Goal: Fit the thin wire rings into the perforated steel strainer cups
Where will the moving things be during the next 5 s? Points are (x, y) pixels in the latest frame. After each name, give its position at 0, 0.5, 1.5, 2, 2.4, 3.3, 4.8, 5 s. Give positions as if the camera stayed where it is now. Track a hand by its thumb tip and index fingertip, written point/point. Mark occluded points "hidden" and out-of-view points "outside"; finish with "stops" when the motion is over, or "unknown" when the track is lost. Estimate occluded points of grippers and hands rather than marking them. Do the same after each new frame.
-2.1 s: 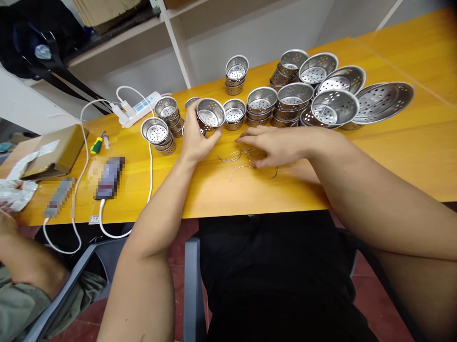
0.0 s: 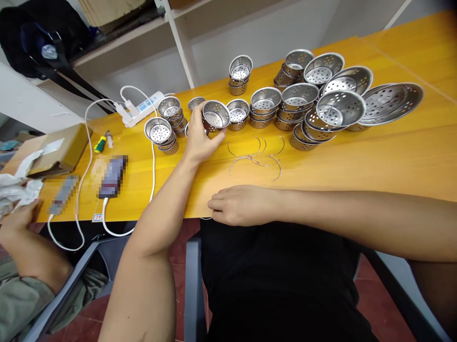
perforated steel strainer cup: (216, 116) (214, 120) (220, 125) (223, 126) (228, 129) (226, 131) (206, 117) (201, 118)
thin curved wire ring: (207, 218) (208, 165) (236, 108) (234, 114) (234, 117) (229, 132) (206, 115) hidden
left hand: (225, 130)/(207, 100) (227, 139)/(206, 105) (232, 144)/(218, 111) (231, 145)/(222, 112) (239, 150)/(227, 113) (239, 146)/(230, 120) (221, 128)/(199, 102) (212, 127)/(192, 105)
right hand: (218, 216)/(221, 218) (220, 163)/(210, 167) (237, 114)/(240, 112) (230, 122)/(236, 121) (232, 122)/(236, 121) (228, 140)/(237, 132) (233, 123)/(223, 113) (233, 123)/(226, 114)

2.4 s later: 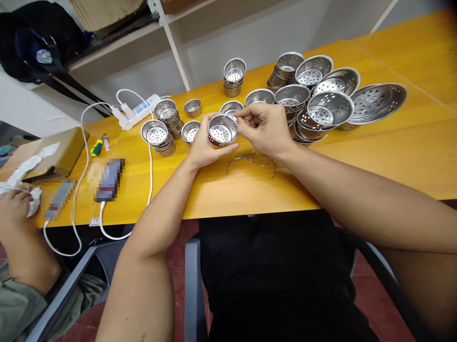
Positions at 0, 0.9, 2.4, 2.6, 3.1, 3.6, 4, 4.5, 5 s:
perforated steel strainer cup: (223, 130) (217, 134) (195, 121) (193, 122) (189, 127) (193, 128) stops
perforated steel strainer cup: (230, 109) (230, 109) (230, 109) (230, 109) (230, 109) (230, 109) (228, 114) (210, 124) (207, 118)
thin curved wire ring: (229, 119) (224, 133) (202, 118) hidden hidden hidden hidden hidden hidden
left hand: (235, 151)/(222, 114) (235, 147)/(226, 121) (216, 129)/(194, 104) (208, 129)/(188, 107) (201, 136)/(187, 115) (211, 134)/(195, 103) (225, 137)/(204, 104) (228, 139)/(211, 104) (226, 133)/(206, 100)
right hand: (227, 124)/(230, 123) (223, 141)/(232, 133) (227, 125)/(218, 115) (228, 124)/(221, 115) (231, 131)/(223, 123) (230, 140)/(223, 128) (230, 137)/(223, 131) (223, 137)/(218, 136) (242, 160)/(241, 160)

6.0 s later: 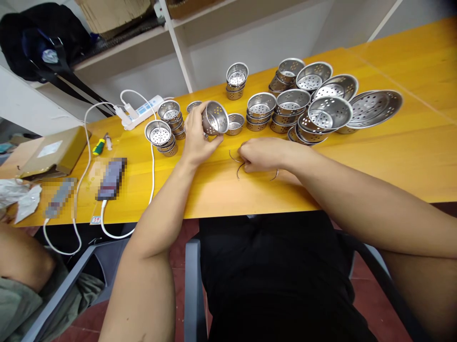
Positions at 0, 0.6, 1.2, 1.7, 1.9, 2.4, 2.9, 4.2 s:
perforated steel strainer cup: (215, 119) (211, 121) (212, 123) (227, 132) (230, 133) (223, 132) (226, 133) (222, 129)
thin curved wire ring: (240, 167) (232, 135) (233, 122) (234, 122) (233, 125) (230, 132) (229, 134) (224, 128)
left hand: (228, 135)/(211, 105) (225, 142)/(199, 105) (225, 139)/(205, 105) (238, 156)/(223, 115) (240, 159)/(227, 116) (233, 149)/(225, 118) (238, 149)/(230, 120) (233, 144)/(221, 114)
right hand: (247, 166)/(248, 165) (246, 148)/(238, 147) (231, 127)/(235, 126) (226, 126)/(236, 124) (226, 126)/(235, 124) (228, 133)/(230, 132) (228, 139)/(237, 135) (231, 130)/(230, 130)

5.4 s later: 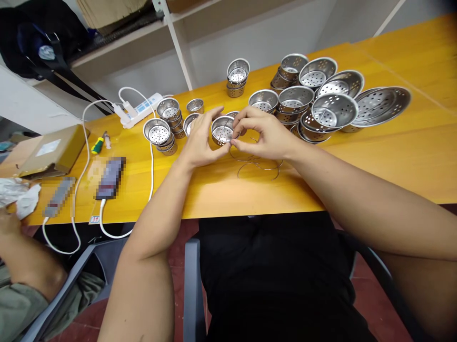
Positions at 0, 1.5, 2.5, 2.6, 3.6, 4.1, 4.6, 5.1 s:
perforated steel strainer cup: (223, 131) (215, 137) (212, 135) (212, 135) hidden hidden hidden hidden
perforated steel strainer cup: (232, 116) (223, 119) (219, 117) (219, 117) (213, 124) (223, 133) (219, 125) (225, 125)
thin curved wire ring: hidden (234, 154) (238, 159) (237, 159) (242, 114) (235, 113) (240, 109) (238, 110)
left hand: (229, 151)/(224, 108) (229, 144)/(217, 102) (226, 138)/(210, 99) (225, 138)/(210, 99) (229, 145)/(212, 108) (236, 155)/(227, 119) (234, 144)/(215, 101) (234, 142)/(221, 108)
right hand: (228, 145)/(232, 141) (231, 133)/(219, 132) (256, 172)/(251, 173) (254, 170)/(248, 169) (236, 122)/(240, 117) (234, 121)/(235, 118) (239, 113)/(239, 113) (235, 111)/(240, 114)

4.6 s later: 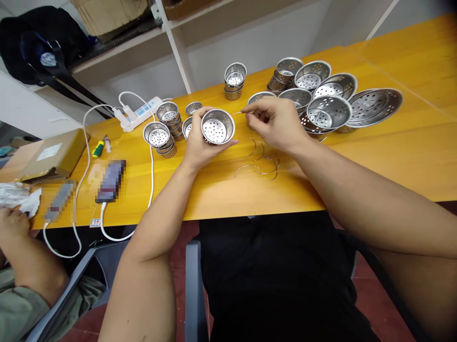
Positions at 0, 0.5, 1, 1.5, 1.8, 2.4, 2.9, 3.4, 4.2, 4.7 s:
perforated steel strainer cup: (218, 127) (223, 128) (229, 133) (223, 131) (225, 132) (227, 133) (223, 129) (225, 129) (245, 112) (234, 136)
thin curved wire ring: (238, 112) (235, 113) (234, 122) (229, 131) (229, 133) (230, 136) (224, 129) hidden hidden hidden
left hand: (232, 146)/(213, 105) (233, 144)/(220, 111) (241, 156)/(227, 115) (234, 149)/(225, 118) (236, 148)/(229, 119) (237, 150)/(229, 123) (234, 142)/(221, 112) (234, 146)/(220, 110) (242, 158)/(243, 149) (224, 167)/(216, 170)
right hand: (237, 116)/(237, 115) (232, 115)/(237, 117) (231, 123)/(232, 125) (227, 133)/(230, 131) (226, 136)/(237, 131) (230, 143)/(235, 137) (231, 137)/(224, 133) (229, 146)/(220, 118) (231, 127)/(240, 93) (227, 151)/(225, 126)

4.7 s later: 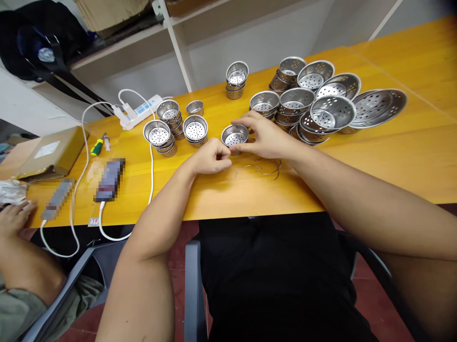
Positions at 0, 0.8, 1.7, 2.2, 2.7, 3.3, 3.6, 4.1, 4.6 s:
perforated steel strainer cup: (235, 146) (235, 146) (235, 146) (235, 146) (217, 130) (213, 128) stops
perforated steel strainer cup: (235, 136) (227, 133) (227, 133) (227, 133) (216, 125) (213, 123) stops
perforated steel strainer cup: (195, 108) (195, 108) (204, 98) (220, 110) (215, 116) stops
stack of steel strainer cups: (264, 106) (264, 106) (264, 106) (264, 106) (264, 106) (258, 111) (250, 109) (237, 116) (241, 122)
left hand: (224, 167)/(217, 169) (227, 170)/(219, 172) (227, 170)/(220, 170) (229, 170)/(220, 168) (237, 154)/(235, 147) (237, 156)/(237, 150) (237, 156)/(237, 148) (241, 155)/(232, 118) (243, 158)/(242, 133)
right hand: (227, 151)/(226, 126) (220, 117)/(224, 103) (210, 104)/(210, 99) (228, 118)/(225, 118) (235, 126)/(222, 112) (255, 127)/(252, 121) (254, 121)/(250, 121) (240, 129)/(233, 123) (245, 129)/(242, 130)

